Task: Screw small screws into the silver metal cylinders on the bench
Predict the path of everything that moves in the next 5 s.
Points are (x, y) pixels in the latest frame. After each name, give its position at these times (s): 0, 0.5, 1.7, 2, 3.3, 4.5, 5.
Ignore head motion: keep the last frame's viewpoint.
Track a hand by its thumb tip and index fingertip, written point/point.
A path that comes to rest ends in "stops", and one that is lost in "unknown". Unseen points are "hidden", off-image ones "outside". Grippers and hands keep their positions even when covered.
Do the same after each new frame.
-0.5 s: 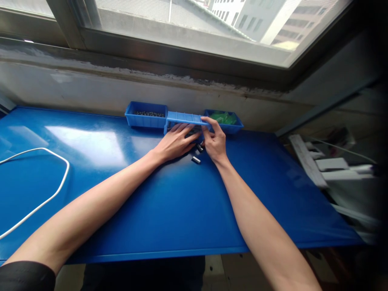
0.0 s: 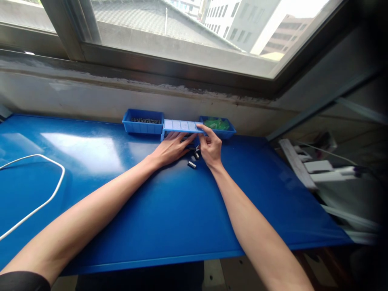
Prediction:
blue plastic bin: (183, 129) (184, 128) (188, 122) (180, 119) stops
blue plastic bin: (143, 122) (143, 122) (143, 122) (143, 122) (143, 122) (140, 124) (151, 131)
pile of silver metal cylinders: (194, 156) (194, 155) (192, 154) (192, 154) (192, 154) (173, 150) (181, 151)
pile of small dark screws: (145, 120) (145, 120) (145, 120) (145, 120) (145, 120) (147, 128) (155, 137)
left hand: (190, 149)/(196, 134) (190, 152)/(195, 140) (189, 147)/(185, 145) (187, 144)/(181, 145) (140, 127)/(147, 135) (152, 135)/(148, 128) (166, 144)/(157, 128)
right hand: (200, 132)/(197, 125) (201, 133)/(197, 124) (207, 117)/(201, 112) (199, 115)/(196, 107) (160, 129)/(157, 122) (167, 149)/(168, 135) (175, 148)/(173, 145)

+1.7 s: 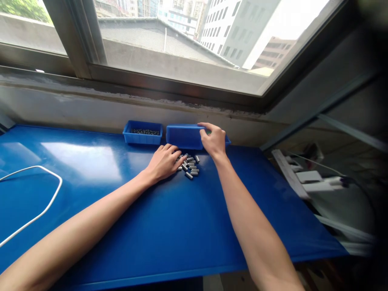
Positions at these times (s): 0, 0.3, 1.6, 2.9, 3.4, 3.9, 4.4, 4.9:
blue plastic bin: (184, 137) (174, 133) stops
blue plastic bin: (143, 133) (143, 133) (143, 133) (139, 137) (150, 144) (148, 141) (146, 138) (135, 126)
pile of silver metal cylinders: (189, 165) (189, 165) (189, 165) (171, 161) (178, 162) (184, 168) stops
pile of small dark screws: (144, 132) (144, 132) (144, 132) (146, 140) (153, 149) (161, 158) (169, 168) (169, 168)
left hand: (186, 158)/(182, 156) (184, 156)/(178, 155) (140, 139)/(145, 146) (150, 147)/(147, 140) (164, 156)/(155, 140) unknown
right hand: (202, 130)/(198, 125) (195, 127)/(192, 120) (158, 141)/(156, 133) (165, 160)/(166, 147) (173, 159)/(170, 156) (181, 154)/(176, 156) (170, 158)/(167, 151) (156, 134)/(155, 132)

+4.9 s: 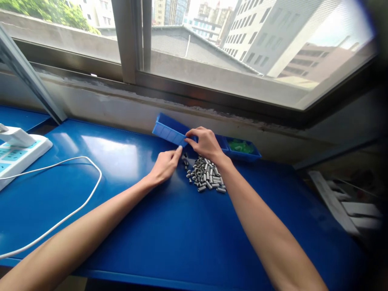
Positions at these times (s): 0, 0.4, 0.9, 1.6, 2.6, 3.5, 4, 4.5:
blue plastic bin: (242, 150) (242, 150) (242, 150) (240, 150) (223, 155) (225, 152) (243, 151) (256, 151)
bunch of green plastic bags: (241, 146) (241, 146) (241, 146) (240, 147) (223, 155) (206, 160) (215, 169) (215, 169)
right hand: (186, 140)/(185, 138) (197, 145)/(194, 140) (201, 152)/(199, 145) (252, 162)/(253, 156) (231, 172)/(239, 134) (218, 165)/(212, 135) (236, 167)/(230, 137) (260, 158)/(274, 138)

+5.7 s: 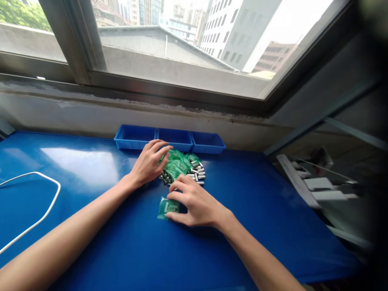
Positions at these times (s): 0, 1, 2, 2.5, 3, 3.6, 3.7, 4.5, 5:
small green plastic bag: hidden hidden hidden hidden (186, 156) (201, 149) (201, 144) stops
left hand: (167, 155)/(174, 148) (161, 154)/(160, 155) (162, 156)/(154, 165) (162, 156)/(154, 165) (170, 151)/(168, 156) (181, 147)/(177, 143) (183, 145)/(181, 142) (186, 148)/(187, 146) (186, 151)/(187, 150)
right hand: (166, 218)/(168, 204) (186, 158)/(184, 157) (195, 154)/(192, 161) (188, 158)/(187, 147) (191, 154)/(187, 152) (210, 141)/(205, 146) (210, 137)/(206, 143) (208, 139)/(208, 139) (191, 159)/(191, 151)

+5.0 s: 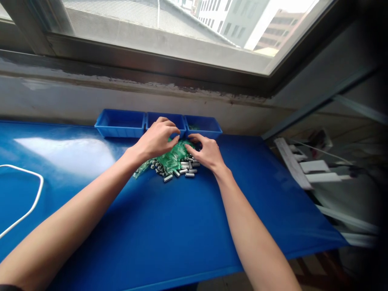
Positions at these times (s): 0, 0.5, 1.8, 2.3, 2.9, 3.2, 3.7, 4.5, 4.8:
small green plastic bag: (189, 146) (189, 137) (194, 127) (194, 127) hidden hidden hidden hidden hidden
small green plastic bag: hidden hidden hidden (185, 151) (192, 136) (186, 133) (200, 121) (196, 126) hidden
left hand: (180, 136)/(182, 135) (181, 134)/(184, 130) (176, 157)/(183, 147) (178, 154)/(180, 153) (187, 134)/(189, 135) (190, 127)/(184, 129) (184, 147)/(181, 137) (174, 150)/(181, 149) (176, 148)/(180, 150)
right hand: (186, 145)/(187, 136) (194, 136)/(190, 135) (204, 128)/(202, 128) (204, 129)/(201, 128) (204, 128)/(200, 128) (196, 133)/(191, 135) (203, 128)/(205, 128) (211, 125)/(206, 127) (208, 126)/(202, 129)

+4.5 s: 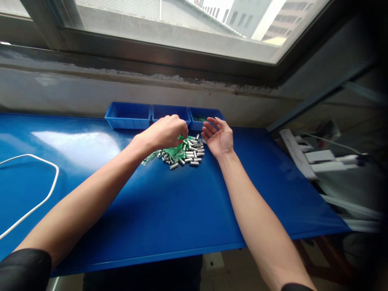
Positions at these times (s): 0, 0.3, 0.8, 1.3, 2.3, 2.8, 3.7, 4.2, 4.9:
small green plastic bag: (181, 139) (185, 142) (187, 126) (192, 124) (201, 118) hidden hidden hidden hidden
small green plastic bag: hidden hidden hidden hidden (186, 140) (193, 132) (192, 123) (201, 118) hidden
small green plastic bag: hidden hidden hidden hidden hidden hidden hidden (175, 134) (185, 129)
left hand: (179, 140)/(186, 140) (182, 139)/(186, 141) (187, 121)/(193, 119) (187, 113)/(188, 110) (185, 142)/(188, 140) (194, 126)/(192, 129) (190, 115)/(184, 118) (179, 135)/(180, 129) (188, 123)/(188, 122)
right hand: (215, 116)/(210, 119) (213, 116)/(207, 120) (203, 121)/(200, 121) (196, 126)/(197, 126) (214, 120)/(212, 121) (208, 118)/(204, 122) (200, 124)/(202, 124) (211, 118)/(212, 119) (206, 120)/(203, 121)

